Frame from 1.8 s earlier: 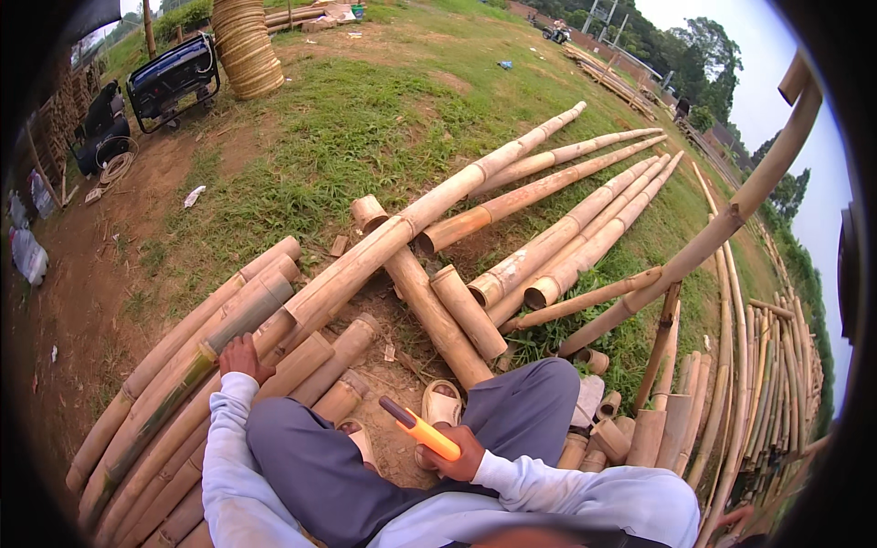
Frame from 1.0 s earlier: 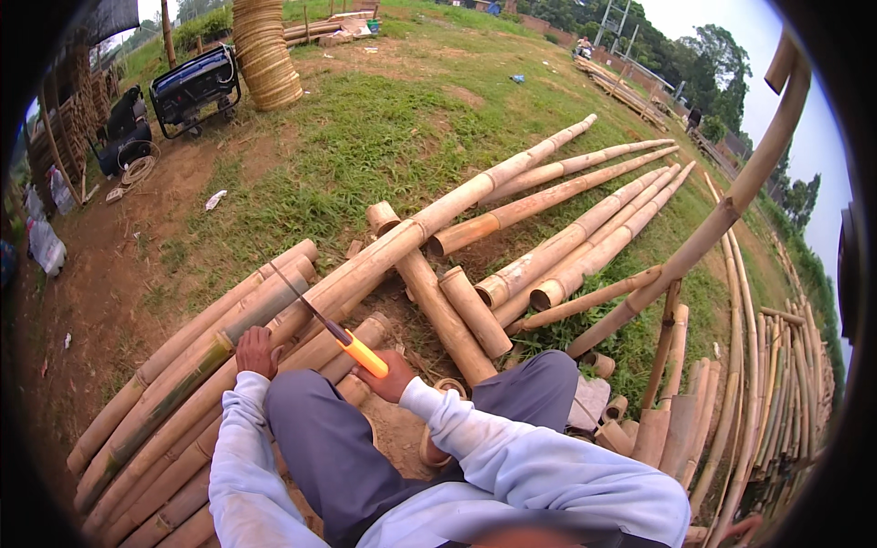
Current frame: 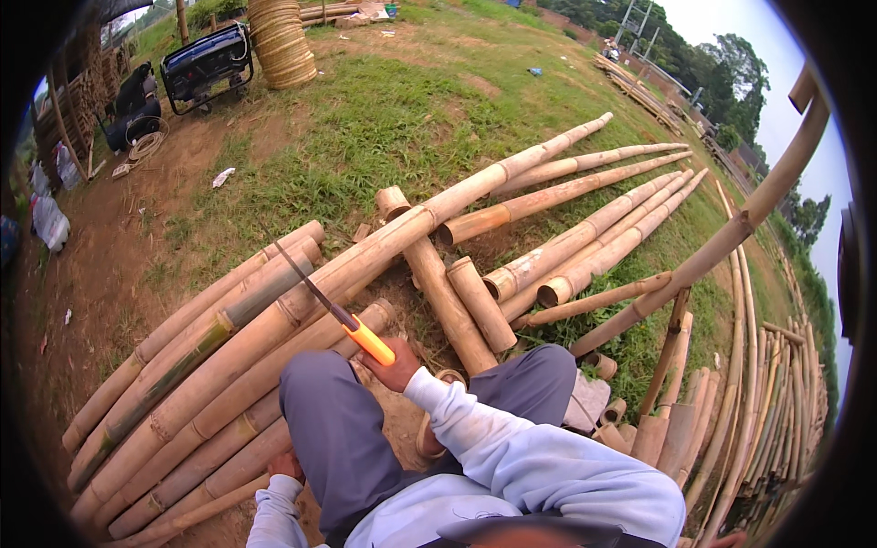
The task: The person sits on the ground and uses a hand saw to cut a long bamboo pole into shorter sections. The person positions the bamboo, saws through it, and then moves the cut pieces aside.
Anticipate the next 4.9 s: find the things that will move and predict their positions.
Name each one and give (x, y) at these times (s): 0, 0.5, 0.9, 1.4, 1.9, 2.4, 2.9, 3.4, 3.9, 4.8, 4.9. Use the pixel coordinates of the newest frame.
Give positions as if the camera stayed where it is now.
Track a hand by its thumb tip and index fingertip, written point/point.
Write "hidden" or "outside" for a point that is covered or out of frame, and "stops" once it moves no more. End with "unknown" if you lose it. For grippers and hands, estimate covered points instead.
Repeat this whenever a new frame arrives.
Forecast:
hand saw with orange handle: (340, 315) (343, 312) (344, 314) (394, 370) (399, 376) (401, 381) (338, 314) (336, 309) (334, 305) (343, 316) (361, 333)
thin bamboo stick: (199, 514) (200, 513) (186, 517) (186, 517) (186, 517) (186, 517) (186, 517) (231, 501) (223, 539) (182, 476) (182, 476)
left hand: (298, 461)/(295, 455) (302, 453)/(296, 443) (273, 352)/(240, 315) (271, 352)/(246, 332) (269, 353)/(245, 329) (268, 356)/(245, 334) (264, 372)/(247, 351) (308, 465)/(298, 455) (277, 456)/(267, 447) (269, 355)/(247, 328) (268, 355)/(247, 329)
right hand: (359, 356)/(367, 357) (366, 357)/(372, 358) (367, 355)/(370, 355) (418, 412)/(415, 400) (424, 415)/(418, 402) (418, 413)/(418, 410) (359, 362)/(370, 362) (356, 349)/(361, 346) (353, 346)/(357, 340) (371, 368)/(373, 366) (391, 385)/(390, 381)

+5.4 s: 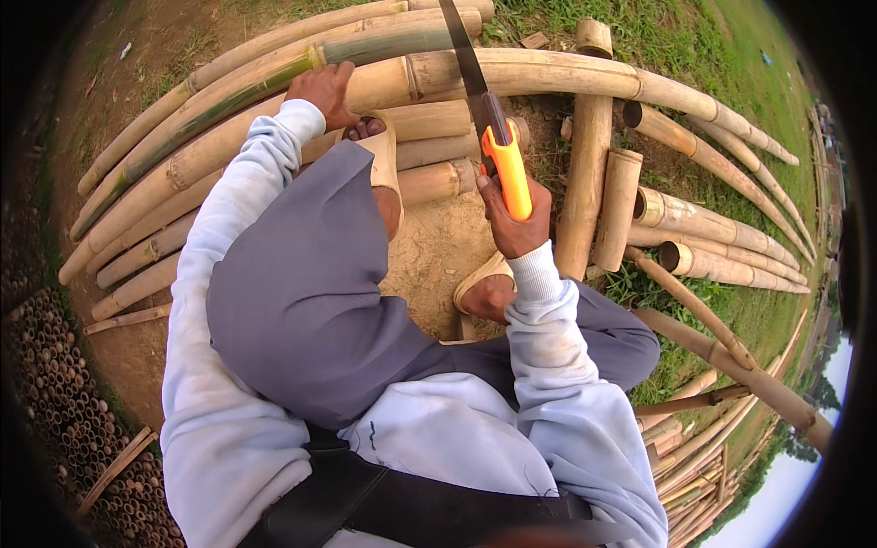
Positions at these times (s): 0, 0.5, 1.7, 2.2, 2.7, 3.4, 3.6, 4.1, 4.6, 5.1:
hand saw with orange handle: (485, 107) (492, 105) (487, 109) (485, 129) (478, 88) (504, 209) (510, 214) (510, 238) (512, 243) (505, 214)
right hand: (485, 199)/(488, 200) (491, 194)/(495, 198) (476, 191)/(489, 178) (470, 213)/(482, 204) (476, 175)/(484, 182) (500, 286)/(504, 282) (510, 287)/(514, 287) (502, 291)/(506, 290) (504, 308)/(508, 306) (501, 294)/(506, 297)

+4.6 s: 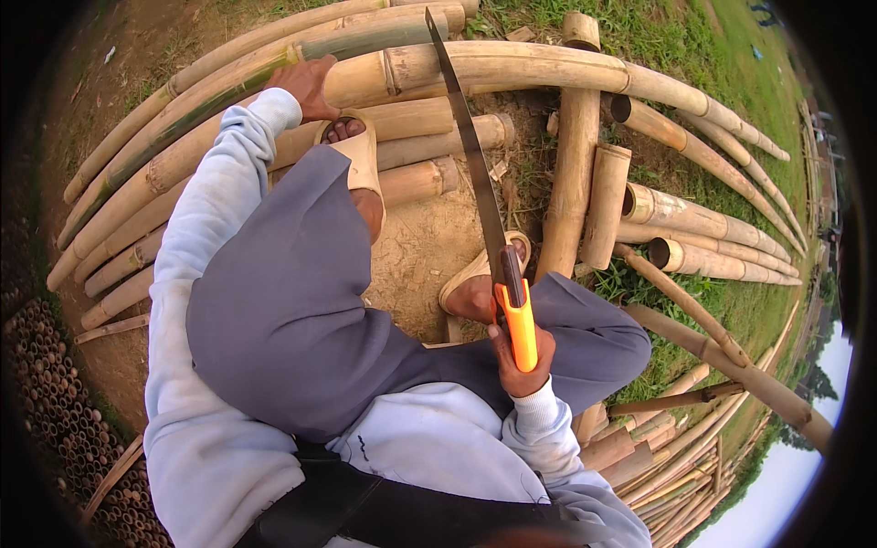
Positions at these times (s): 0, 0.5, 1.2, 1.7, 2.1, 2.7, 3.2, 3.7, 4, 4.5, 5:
hand saw with orange handle: (496, 244) (489, 214) (499, 257) (497, 256) (466, 95) (494, 251) (486, 195) (478, 149) (474, 127) (493, 218) (497, 257)
right hand: (489, 312)/(492, 309) (486, 297)/(491, 300) (498, 320)/(499, 313) (492, 312)/(491, 303) (453, 180)/(474, 169) (488, 309)/(493, 294) (481, 286)/(486, 271) (480, 244)/(482, 238) (474, 215)/(478, 208) (487, 282)/(492, 264) (490, 322)/(495, 309)

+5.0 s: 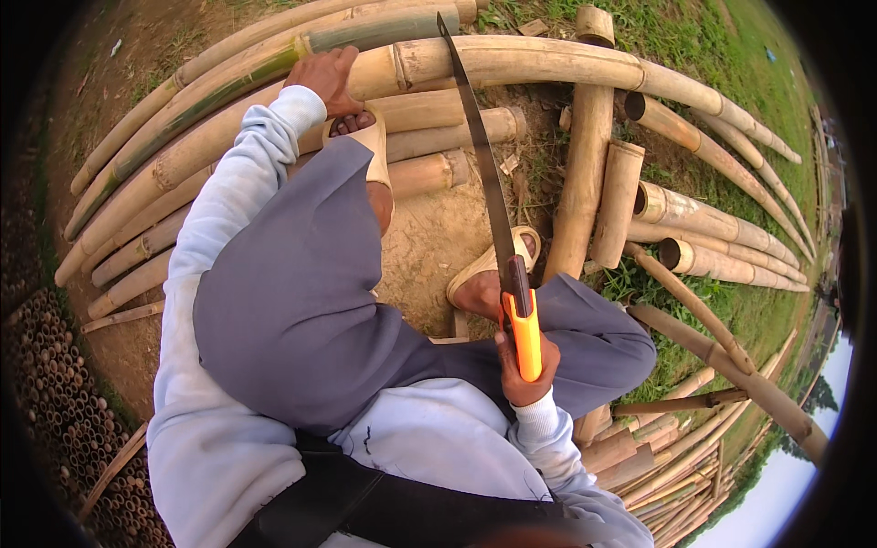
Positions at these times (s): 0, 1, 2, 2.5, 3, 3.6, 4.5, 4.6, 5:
hand saw with orange handle: (506, 253) (487, 156) (468, 83) (467, 76) (477, 119) (478, 132) (498, 238) (498, 224) (497, 211)
right hand: (497, 319)/(503, 306) (485, 248)/(490, 240) (465, 169)/(475, 178) (467, 166)/(476, 167) (479, 204)/(483, 196) (478, 215)/(484, 210) (494, 298)/(497, 280) (492, 277)/(494, 261) (490, 283)/(494, 271)

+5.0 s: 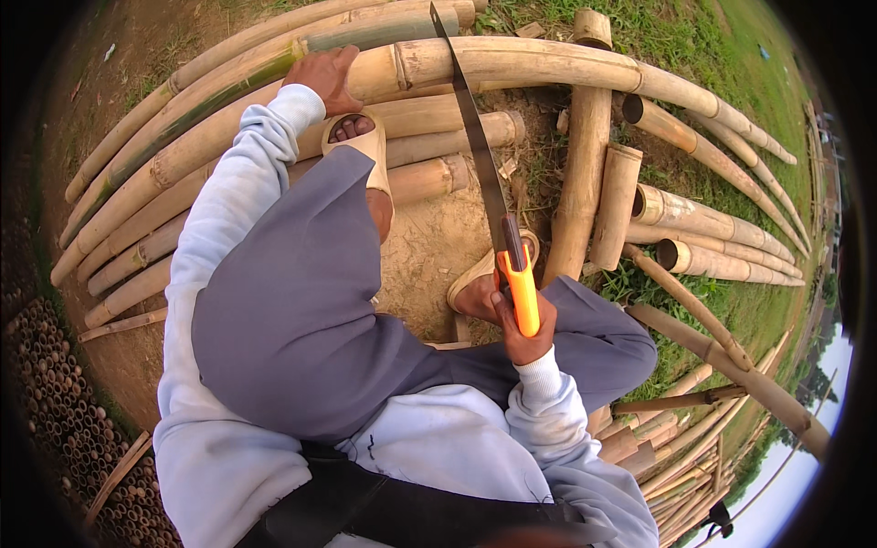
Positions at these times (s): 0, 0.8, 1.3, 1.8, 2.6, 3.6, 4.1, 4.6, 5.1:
hand saw with orange handle: (499, 216) (481, 125) (493, 182) (500, 219) (469, 90) (476, 126) (473, 125) (489, 169) (495, 208)
left hand: (350, 103)/(351, 54) (353, 104)/(350, 61) (355, 99)/(348, 61) (354, 102)/(349, 60) (354, 105)/(352, 59) (353, 102)/(351, 56) (364, 110)/(351, 65) stops
right hand: (494, 289)/(497, 277) (484, 214)/(488, 205) (492, 260)/(495, 247) (498, 284)/(500, 275) (466, 174)/(475, 179) (482, 216)/(488, 211) (477, 211)/(485, 209) (488, 245)/(493, 237) (491, 275)/(495, 260)

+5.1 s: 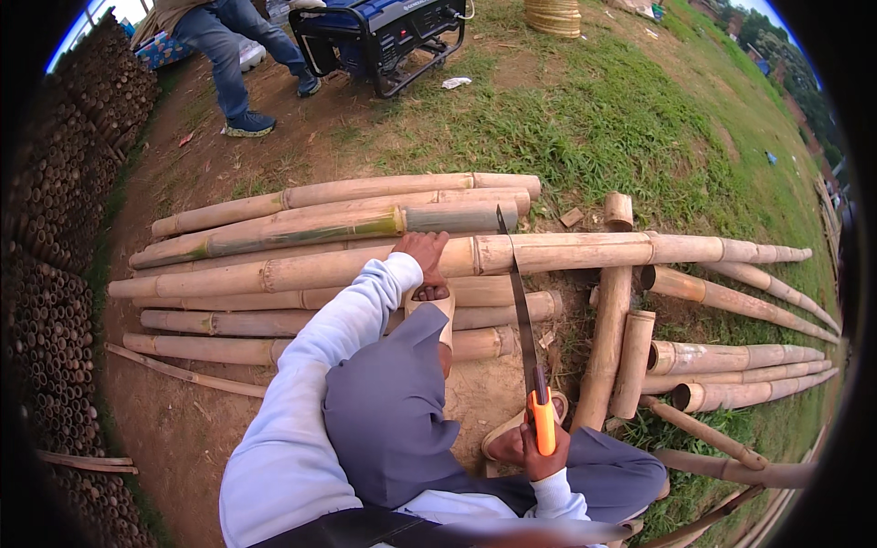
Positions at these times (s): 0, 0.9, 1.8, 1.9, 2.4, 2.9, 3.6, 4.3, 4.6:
hand saw with orange handle: (532, 367) (524, 309) (517, 286) (512, 268) (523, 278) (529, 318) (520, 266) (527, 322) (536, 354)
right hand: (523, 419)/(528, 408) (519, 376)/(523, 375) (513, 351)/(520, 346) (504, 329)/(513, 325) (525, 345)/(529, 346) (527, 381)/(530, 377) (520, 330)/(526, 335) (525, 387)/(530, 389) (531, 422)/(534, 414)

